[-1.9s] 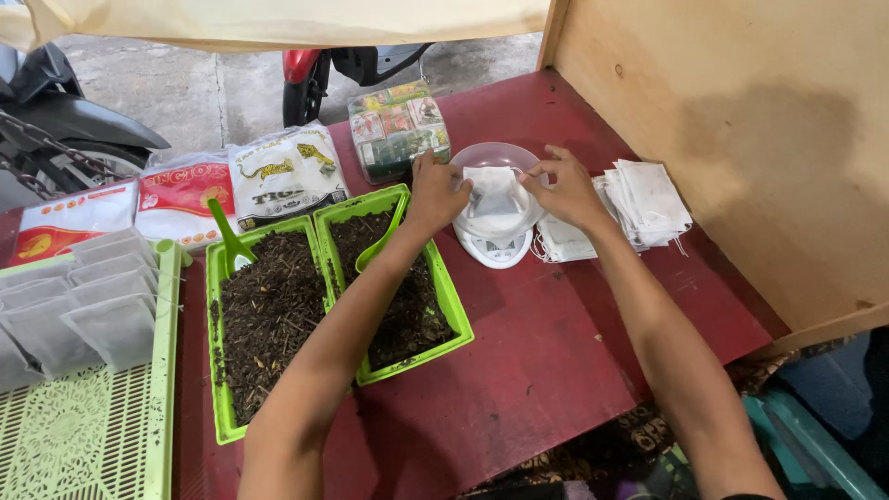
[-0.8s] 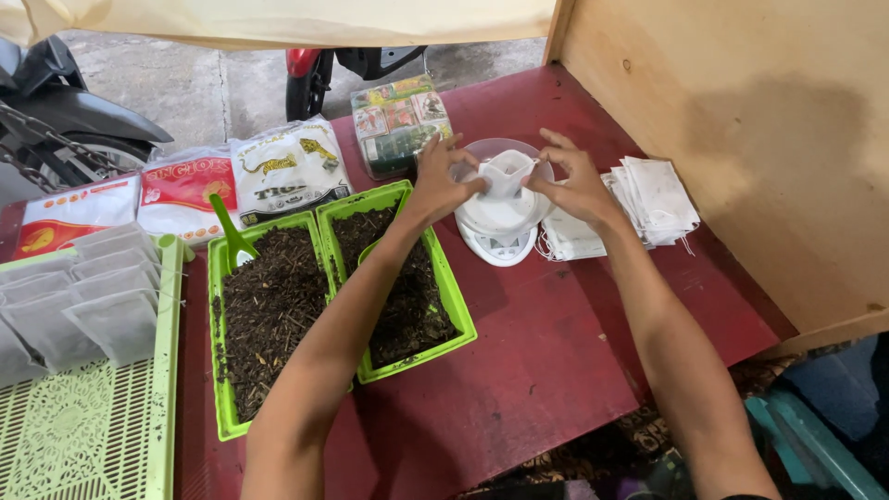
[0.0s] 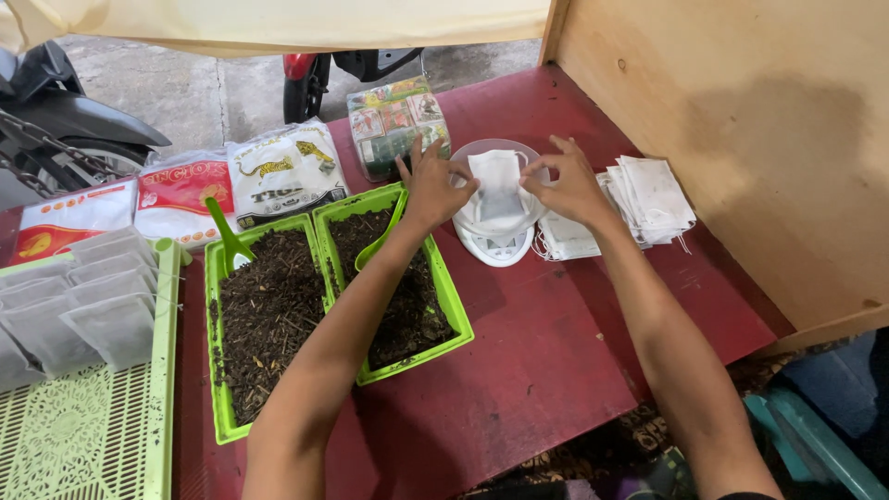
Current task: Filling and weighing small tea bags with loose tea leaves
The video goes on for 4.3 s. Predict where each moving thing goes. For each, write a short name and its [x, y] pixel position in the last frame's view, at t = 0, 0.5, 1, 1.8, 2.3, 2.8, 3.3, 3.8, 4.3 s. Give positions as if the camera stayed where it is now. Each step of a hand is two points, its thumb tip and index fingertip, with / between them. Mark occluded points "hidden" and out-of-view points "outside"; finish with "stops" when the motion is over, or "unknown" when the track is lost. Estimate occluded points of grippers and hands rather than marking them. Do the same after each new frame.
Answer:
left hand: [478, 183]/[474, 181] [491, 203]/[493, 190] [486, 202]/[488, 187] [483, 196]/[485, 182] [457, 170]/[462, 151] [454, 168]/[456, 149] stops
right hand: [524, 183]/[523, 174] [512, 202]/[507, 186] [511, 198]/[506, 182] [516, 200]/[512, 179] [519, 259]/[514, 170] [513, 260]/[512, 163] [517, 247]/[514, 154] stops

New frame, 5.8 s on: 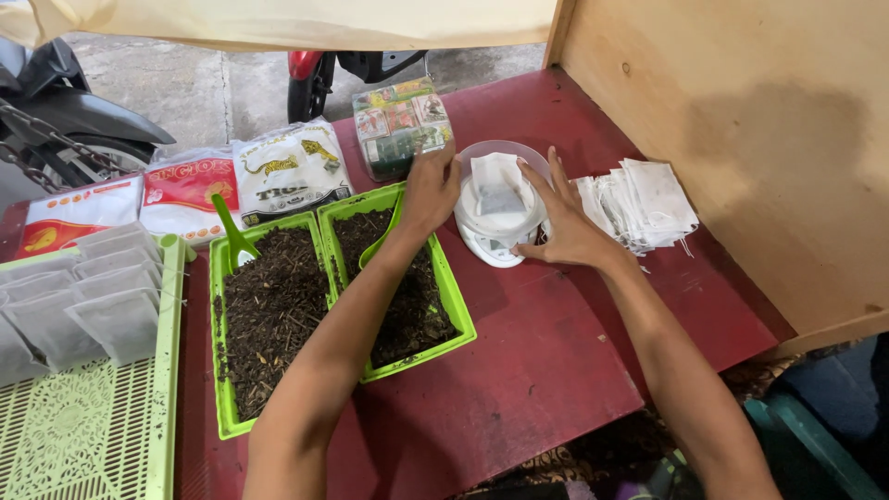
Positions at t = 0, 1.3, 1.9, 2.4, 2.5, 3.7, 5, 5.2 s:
left hand: [460, 159]/[459, 141] [462, 165]/[458, 145] [462, 165]/[458, 145] [465, 165]/[469, 156] [466, 163]/[469, 162] [470, 167]/[466, 171] [475, 165]/[472, 161] [482, 181]/[476, 174]
right hand: [514, 257]/[516, 164] [511, 259]/[517, 159] [515, 258]/[517, 154] [541, 257]/[530, 162] [556, 236]/[535, 167] [539, 156]/[537, 150] [521, 174]/[523, 160] [516, 182]/[519, 169]

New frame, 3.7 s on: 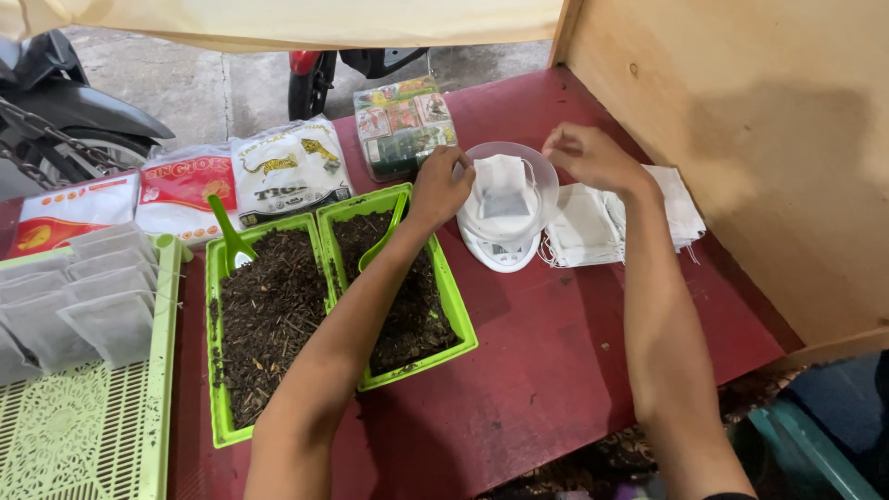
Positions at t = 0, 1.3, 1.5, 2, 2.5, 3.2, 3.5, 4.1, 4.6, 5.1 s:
white filled drawstring tea bag: [501, 186] [505, 171] [507, 171] [504, 172] [498, 177] [499, 179] [502, 180] [501, 147] [500, 156] [501, 143]
left hand: [473, 168]/[470, 172] [479, 167]/[476, 163] [486, 183]/[480, 176] [485, 182]/[476, 173] [480, 188]/[469, 182] [486, 188]/[477, 177] [487, 190]/[478, 179] [495, 156]/[487, 157] [499, 169]/[496, 155] [496, 145]/[494, 153]
right hand: [545, 159]/[543, 152] [527, 177]/[528, 162] [522, 185]/[524, 172] [519, 190]/[528, 177] [525, 192]/[525, 165] [518, 199]/[514, 176] [520, 186]/[521, 185] [511, 166]/[510, 151] [509, 166]/[506, 164] [515, 142]/[518, 160]

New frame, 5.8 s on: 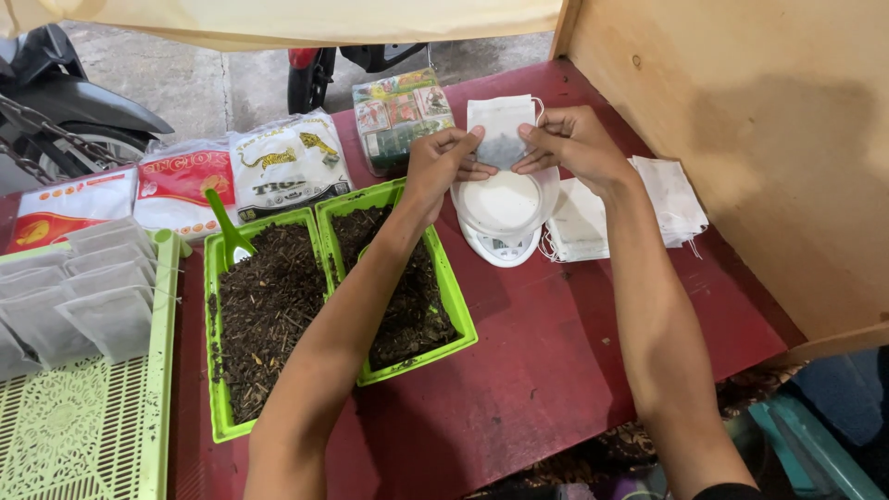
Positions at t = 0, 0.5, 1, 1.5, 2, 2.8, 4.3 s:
white filled drawstring tea bag: [500, 132] [505, 145] [504, 171] [504, 172] [505, 171] [504, 175] [504, 182]
left hand: [483, 128]/[485, 144] [487, 146]/[482, 150] [488, 181]/[475, 176] [485, 178]/[478, 174] [482, 178]/[477, 171] [488, 188]/[479, 179] [482, 184]/[480, 182]
right hand: [517, 131]/[523, 147] [527, 146]/[538, 153] [526, 177]/[527, 176] [525, 181]/[522, 171] [526, 183]/[528, 172] [520, 185]/[519, 176] [519, 196]/[519, 181]

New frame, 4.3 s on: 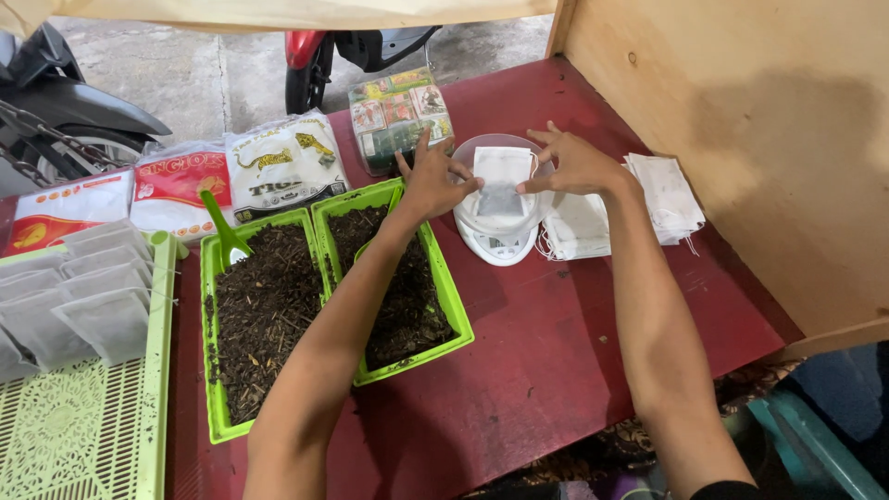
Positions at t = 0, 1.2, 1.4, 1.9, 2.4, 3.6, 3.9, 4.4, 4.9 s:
right hand: [515, 194]/[516, 179] [515, 193]/[526, 176] [508, 191]/[519, 180] [518, 189]/[528, 179] [516, 186]/[521, 176] [522, 185]/[523, 177] [518, 176]/[517, 169] [518, 193]/[521, 181] [523, 183]/[523, 173]

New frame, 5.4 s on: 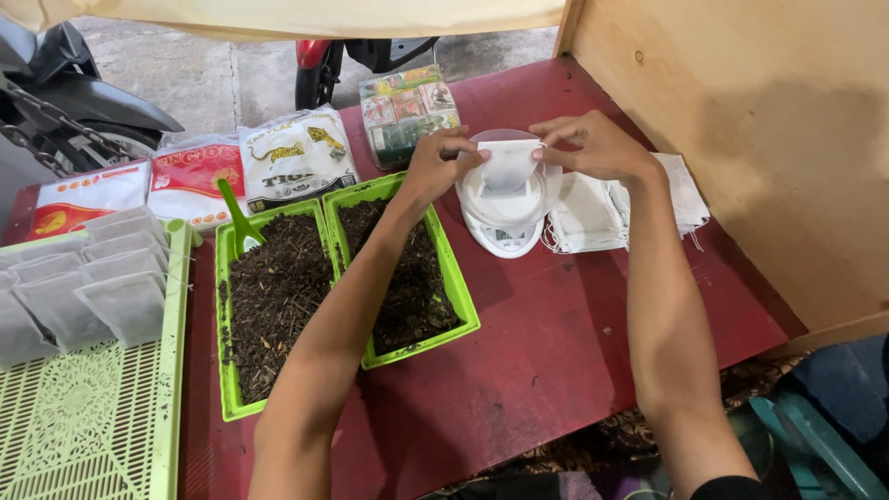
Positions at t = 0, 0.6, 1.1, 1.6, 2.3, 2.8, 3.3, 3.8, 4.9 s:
white filled drawstring tea bag: [508, 164] [511, 167] [510, 166] [511, 166] [448, 138] [213, 169] [28, 284] [84, 313] [67, 312]
left hand: [485, 156]/[483, 152] [488, 158]/[485, 149] [494, 184]/[483, 155] [494, 178]/[483, 164] [449, 172]/[448, 136] [230, 216]/[226, 177] [39, 329]/[26, 278] [111, 336]/[86, 297] [84, 336]/[71, 338]
right hand: [534, 162]/[533, 160] [535, 165]/[531, 152] [526, 189]/[530, 170] [524, 183]/[531, 169] [459, 149]/[469, 148] [218, 148]/[245, 142] [55, 253]/[61, 247] [91, 288]/[91, 284] [81, 292]/[77, 268]

